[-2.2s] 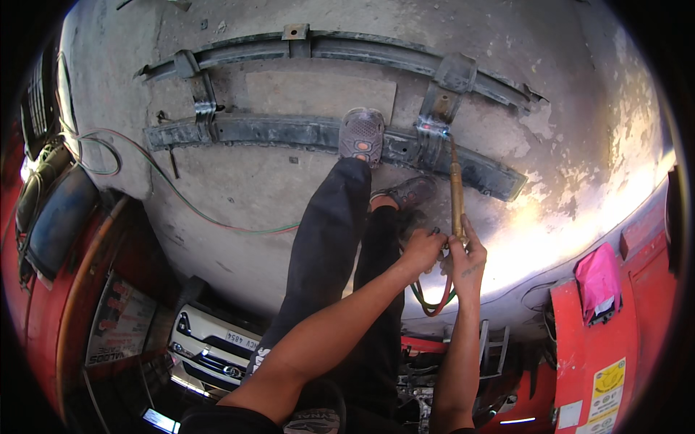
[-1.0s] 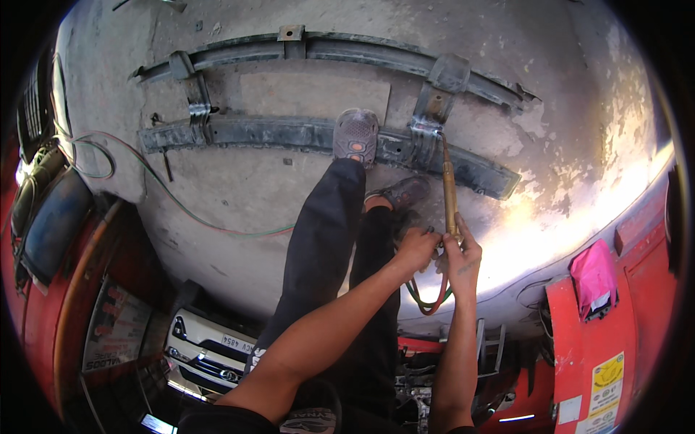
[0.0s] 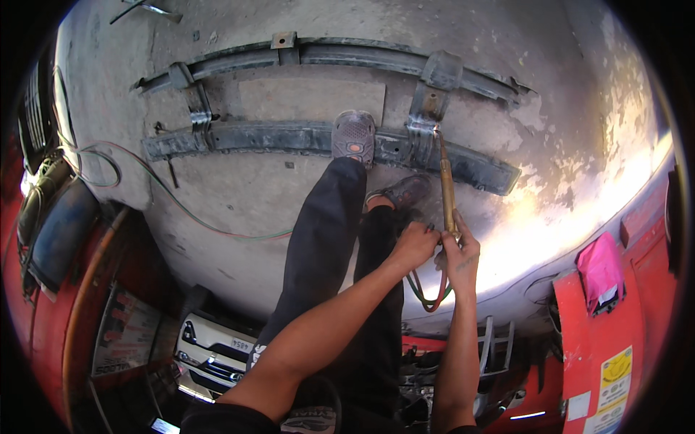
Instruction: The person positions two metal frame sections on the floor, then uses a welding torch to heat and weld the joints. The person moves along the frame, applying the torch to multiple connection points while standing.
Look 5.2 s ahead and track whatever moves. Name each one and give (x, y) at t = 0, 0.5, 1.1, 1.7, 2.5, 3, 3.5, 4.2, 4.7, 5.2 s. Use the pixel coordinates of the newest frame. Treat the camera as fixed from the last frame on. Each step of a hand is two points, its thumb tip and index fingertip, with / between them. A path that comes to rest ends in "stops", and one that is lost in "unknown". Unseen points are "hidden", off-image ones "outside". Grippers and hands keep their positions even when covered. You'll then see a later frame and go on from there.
brass welding torch with red and green hoses: (447, 193) (445, 193) (449, 189) (455, 192) (455, 188) (455, 184) (462, 187) (460, 184) (454, 182) (452, 177)
left hand: (436, 230)/(429, 242) (413, 207)/(410, 214) (313, 262)/(317, 247) (310, 254)/(310, 244) (325, 260)/(320, 255) (331, 248)/(325, 240) (336, 250)/(333, 242) (530, 221)/(523, 195) (432, 210)/(427, 190) (397, 190)/(394, 173)
right hand: (446, 234)/(454, 213) (443, 233)/(451, 212) (446, 222)/(454, 202) (454, 219)/(455, 200) (454, 218)/(455, 198) (455, 218)/(455, 196) (461, 214)/(459, 194) (453, 211)/(450, 197) (445, 209)/(448, 194) (441, 203)/(441, 193)

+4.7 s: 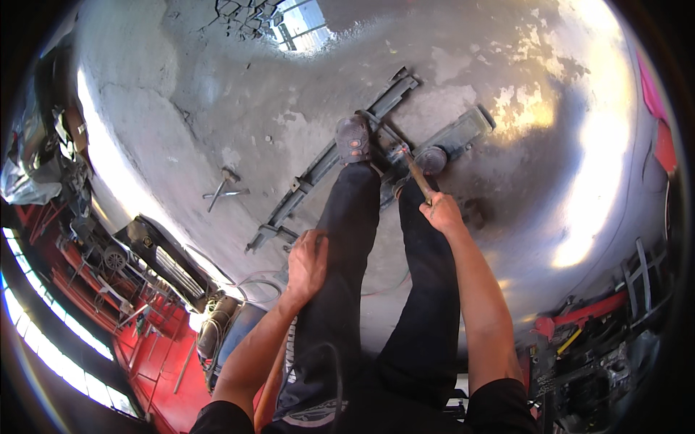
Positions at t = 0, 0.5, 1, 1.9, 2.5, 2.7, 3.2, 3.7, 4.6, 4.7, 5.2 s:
brass welding torch with red and green hoses: (420, 182) (414, 182) (407, 187) (407, 192) (397, 191) stops
left hand: (324, 240)/(324, 233) (324, 237)/(323, 230) (323, 215)/(325, 207) (308, 217)/(310, 210) (297, 209)/(299, 204) (303, 211)/(304, 205) (308, 230)/(313, 223) (307, 241)/(321, 227) (303, 206)/(305, 202) (305, 205)/(309, 200) (300, 215)/(303, 212)
right hand: (424, 205)/(427, 191) (413, 205)/(419, 195) (401, 211)/(409, 197) (401, 220)/(409, 199) (386, 218)/(397, 199) (390, 215)/(400, 200) (393, 215)/(399, 202) (393, 218)/(401, 202) (388, 218)/(398, 200) (390, 217)/(398, 204) (399, 217)/(403, 204)

